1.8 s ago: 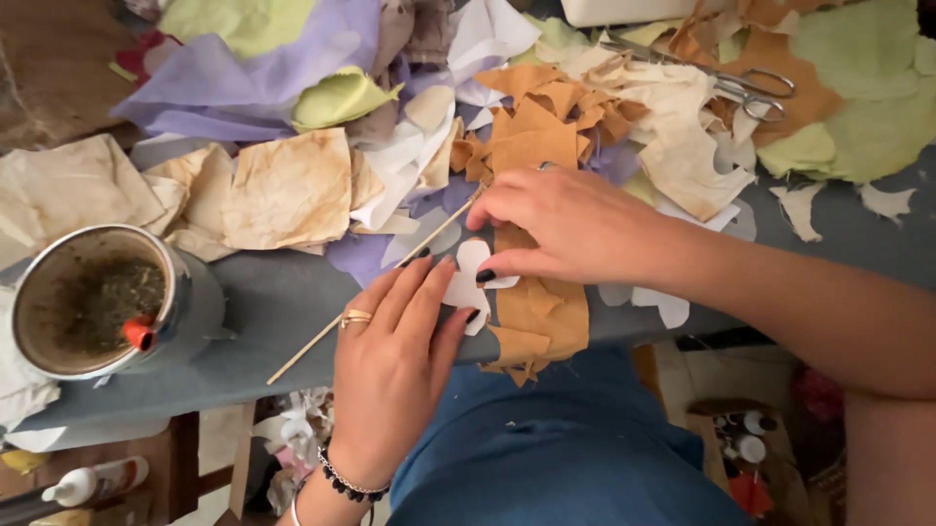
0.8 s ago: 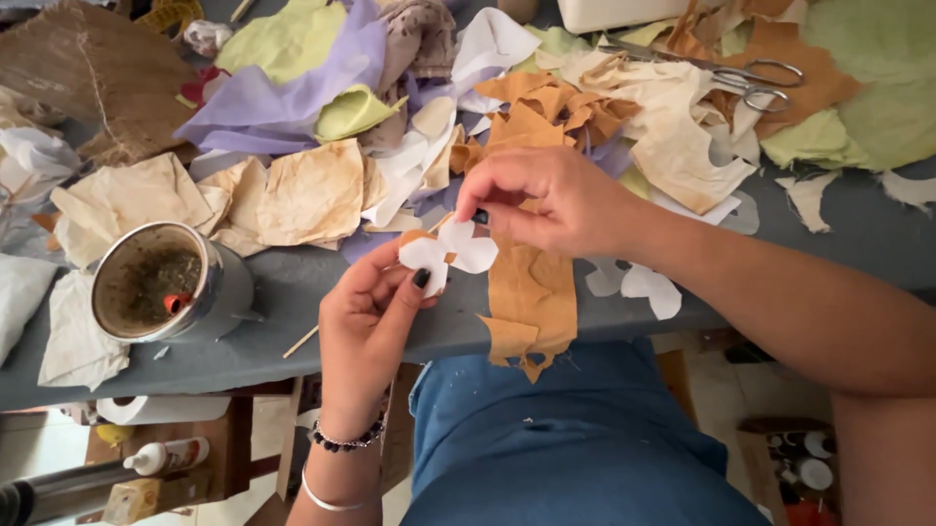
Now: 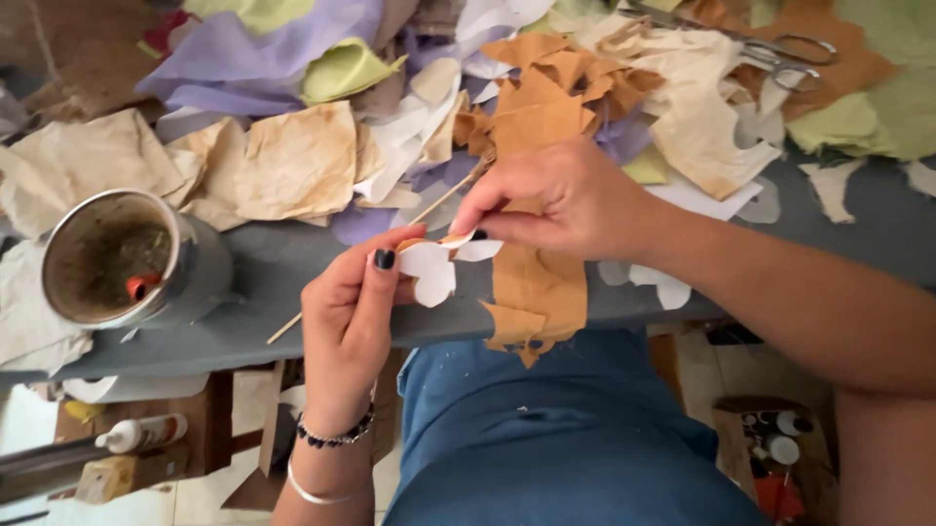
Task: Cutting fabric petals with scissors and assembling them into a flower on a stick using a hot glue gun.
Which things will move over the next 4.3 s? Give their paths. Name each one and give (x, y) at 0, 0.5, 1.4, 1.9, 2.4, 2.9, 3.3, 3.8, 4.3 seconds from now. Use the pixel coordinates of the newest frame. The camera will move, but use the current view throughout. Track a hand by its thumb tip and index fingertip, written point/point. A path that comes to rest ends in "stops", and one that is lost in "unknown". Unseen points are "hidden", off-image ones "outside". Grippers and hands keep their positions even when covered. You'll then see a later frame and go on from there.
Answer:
white paper flower template: (442, 259) (450, 257) (456, 232) (469, 227) (467, 240) stops
orange fabric flower cutout: (439, 243) (443, 254) (412, 246) (364, 256) (492, 164) (556, 64) (567, 57) (712, 56) (870, 275)
wooden stick with twine tuft: (402, 231) (402, 231) (402, 231) (402, 231) (402, 231) (476, 157) (234, 298) (377, 289) (814, 329)
left hand: (381, 253)/(413, 230) (395, 258)/(406, 224) (418, 276)/(396, 212) (367, 284)/(336, 239) (459, 191)/(467, 132) (449, 177)/(434, 202) (420, 127)/(409, 144) (411, 308)/(443, 307) (827, 342)/(834, 334)
right hand: (468, 230)/(458, 227) (469, 225)/(448, 198) (480, 196)/(466, 155) (504, 188)/(486, 182) (504, 154)/(495, 146) (571, 31)/(545, 32) (584, 21)/(561, 26) (715, 7)/(681, 8) outside

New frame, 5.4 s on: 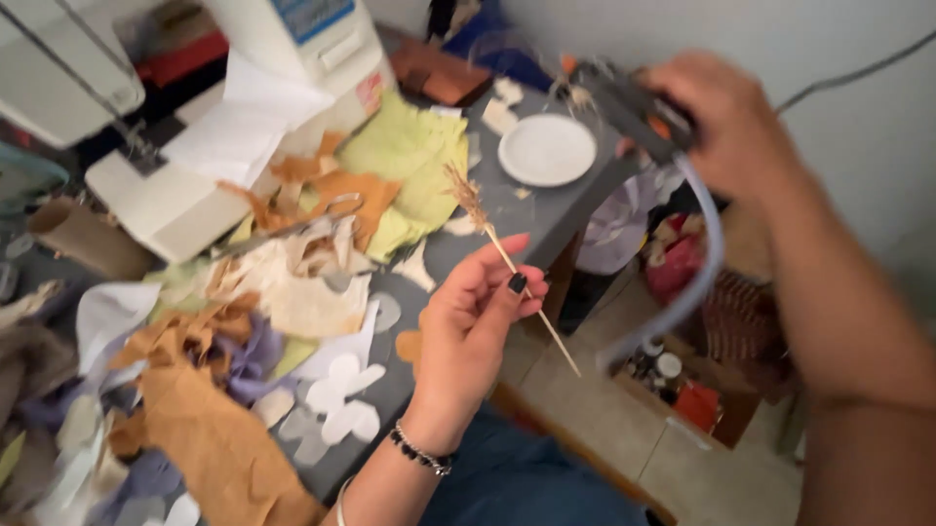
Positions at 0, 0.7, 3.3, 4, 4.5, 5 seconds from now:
wooden stick with twine tuft: (512, 269) (507, 175) (402, 328) (504, 321) stops
black hot glue gun: (636, 111) (614, 184) hidden (598, 291) stops
left hand: (514, 282)/(523, 245) (511, 188)/(518, 191) (427, 336)/(426, 303) (514, 339)/(508, 323) (517, 343)/(504, 333) (519, 342)/(501, 337)
right hand: (639, 127)/(626, 97) (617, 174)/(610, 155) unknown

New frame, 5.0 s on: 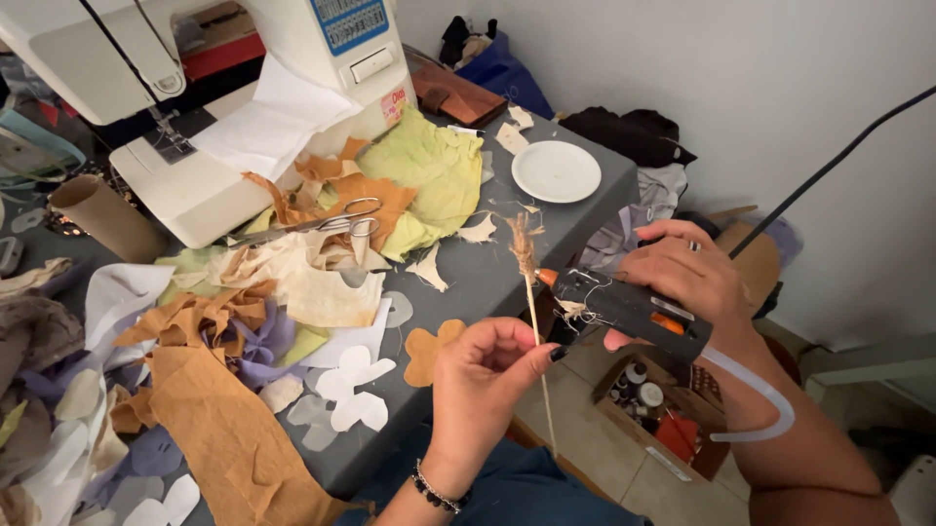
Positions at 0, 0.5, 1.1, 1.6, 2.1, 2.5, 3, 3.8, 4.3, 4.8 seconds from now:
wooden stick with twine tuft: (537, 333) (537, 332) (539, 333) (542, 339) (548, 338) (548, 342) (549, 343) (553, 343) (511, 357) hidden
black hot glue gun: (632, 310) (629, 313) (637, 309) (629, 306) (636, 307) (634, 306) (631, 305) (637, 306) (626, 271) (531, 173)
left hand: (554, 350)/(536, 345) (555, 350)/(535, 346) (553, 354)/(542, 345) (554, 357)/(546, 346) (559, 359)/(555, 347) (555, 357)/(557, 343) (553, 356)/(561, 338) (548, 355)/(566, 337) (509, 382)/(539, 359) unknown
right hand: (601, 349)/(619, 279) (597, 350)/(621, 281) (604, 349)/(625, 278) (599, 347)/(620, 276) (605, 353)/(623, 279) (605, 349)/(626, 277) (601, 347)/(623, 277) (608, 348)/(628, 279) (602, 301)/(619, 254) (583, 187)/(548, 159)

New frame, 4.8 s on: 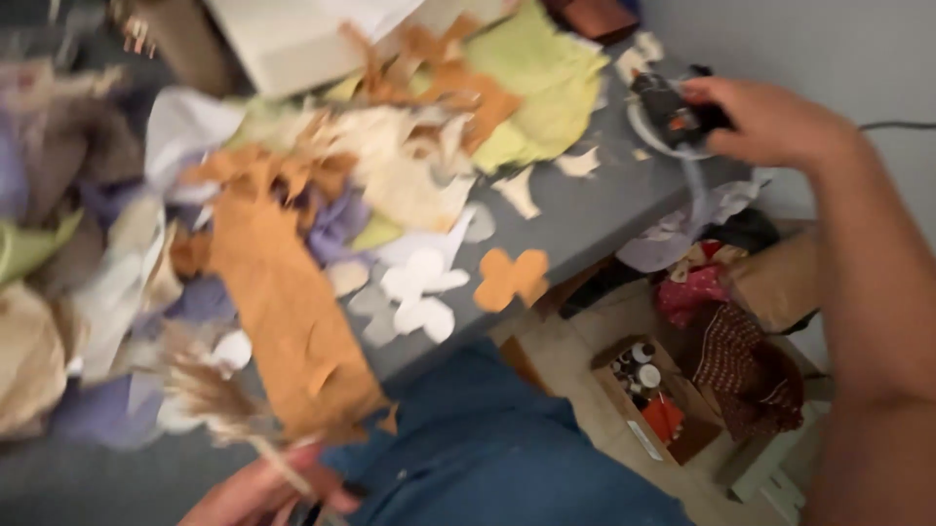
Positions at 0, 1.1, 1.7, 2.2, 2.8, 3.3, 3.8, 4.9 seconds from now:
orange fabric flower cutout: (510, 278) (507, 286) (414, 305) (408, 308) (405, 327) (411, 351) (417, 361) (424, 393)
wooden stick with twine tuft: hidden (417, 384) (411, 384) (396, 389) (407, 350) (417, 338) (428, 374) (448, 382)
right hand: (717, 144)/(684, 101) (536, 279)/(518, 274) (427, 299)/(426, 283) (446, 303)/(433, 298) (437, 334)/(441, 326) (441, 354)/(455, 336) (485, 357)/(476, 350) (461, 360)/(444, 343)

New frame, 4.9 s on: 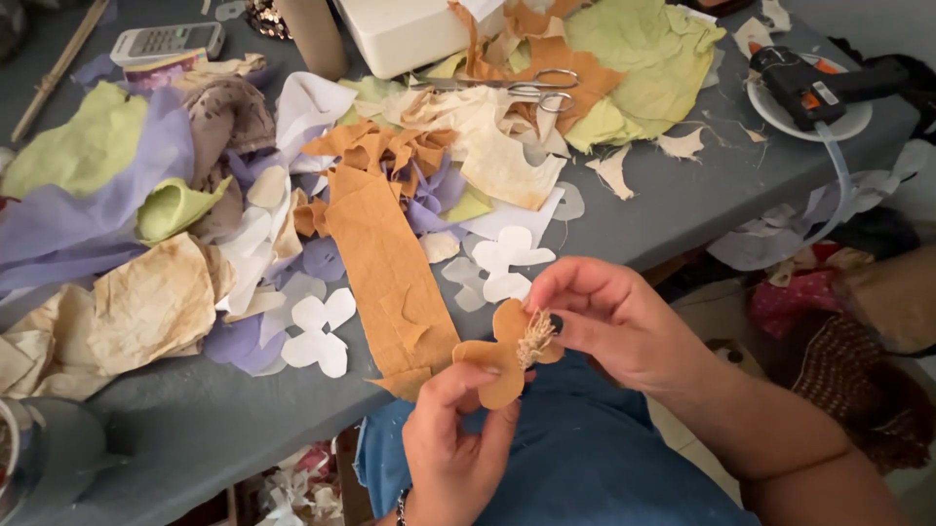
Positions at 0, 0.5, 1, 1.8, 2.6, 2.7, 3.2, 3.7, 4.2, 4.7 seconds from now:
wooden stick with twine tuft: (532, 343) (525, 343) (528, 328) (527, 346) (525, 353) (524, 355) (526, 354) (526, 358) (533, 360) (536, 365)
left hand: (512, 393)/(486, 381) (511, 393)/(491, 371) (492, 380)/(494, 366) (488, 371)/(488, 363) (497, 393)/(478, 378) (494, 399)/(485, 374) (500, 402)/(489, 394) (509, 392)/(486, 385) (487, 393)/(502, 387) (514, 396)/(506, 388)
right hand: (548, 322)/(531, 305) (553, 325)/(527, 302) (543, 341)/(526, 305) (538, 353)/(524, 327) (533, 367)/(530, 346) (532, 368)/(528, 342) (572, 356)/(545, 327) (557, 387)/(569, 377) (544, 377)/(542, 379) (537, 379)/(561, 399)

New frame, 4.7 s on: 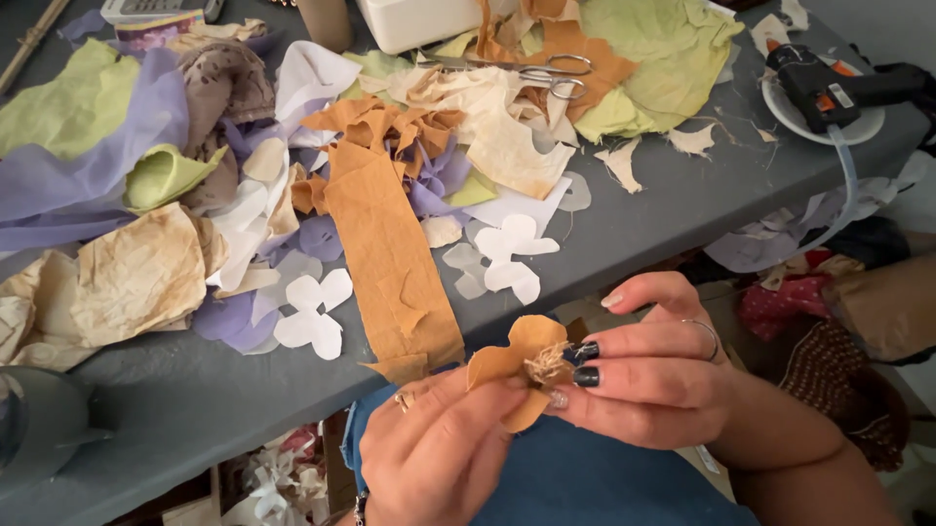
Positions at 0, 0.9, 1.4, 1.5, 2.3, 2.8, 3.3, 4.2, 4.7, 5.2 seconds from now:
orange fabric flower cutout: (518, 365) (538, 373) (524, 373) (525, 374) (533, 391) (519, 392) (524, 399) (523, 384) (526, 476) (504, 464)
wooden stick with twine tuft: (544, 364) (556, 368) (541, 367) (543, 367) (543, 375) (530, 373) (537, 379) (533, 379) (534, 474) (518, 451)
left hand: (520, 394)/(513, 386) (540, 402)/(531, 399) (530, 398)/(524, 395) (530, 394)/(527, 394) (501, 403)/(527, 401) (502, 403)/(488, 405) (498, 404)/(478, 412) (504, 402)/(499, 368) (493, 483)/(509, 461) (485, 460)/(490, 446)
right hand: (543, 378)/(568, 400) (548, 416)/(570, 403) (568, 380)/(573, 330) (565, 376)/(564, 347) (568, 394)/(592, 327) (548, 388)/(565, 325) (552, 392)/(567, 333) (547, 389)/(567, 334) (561, 469)/(557, 418) (549, 458)/(540, 405)

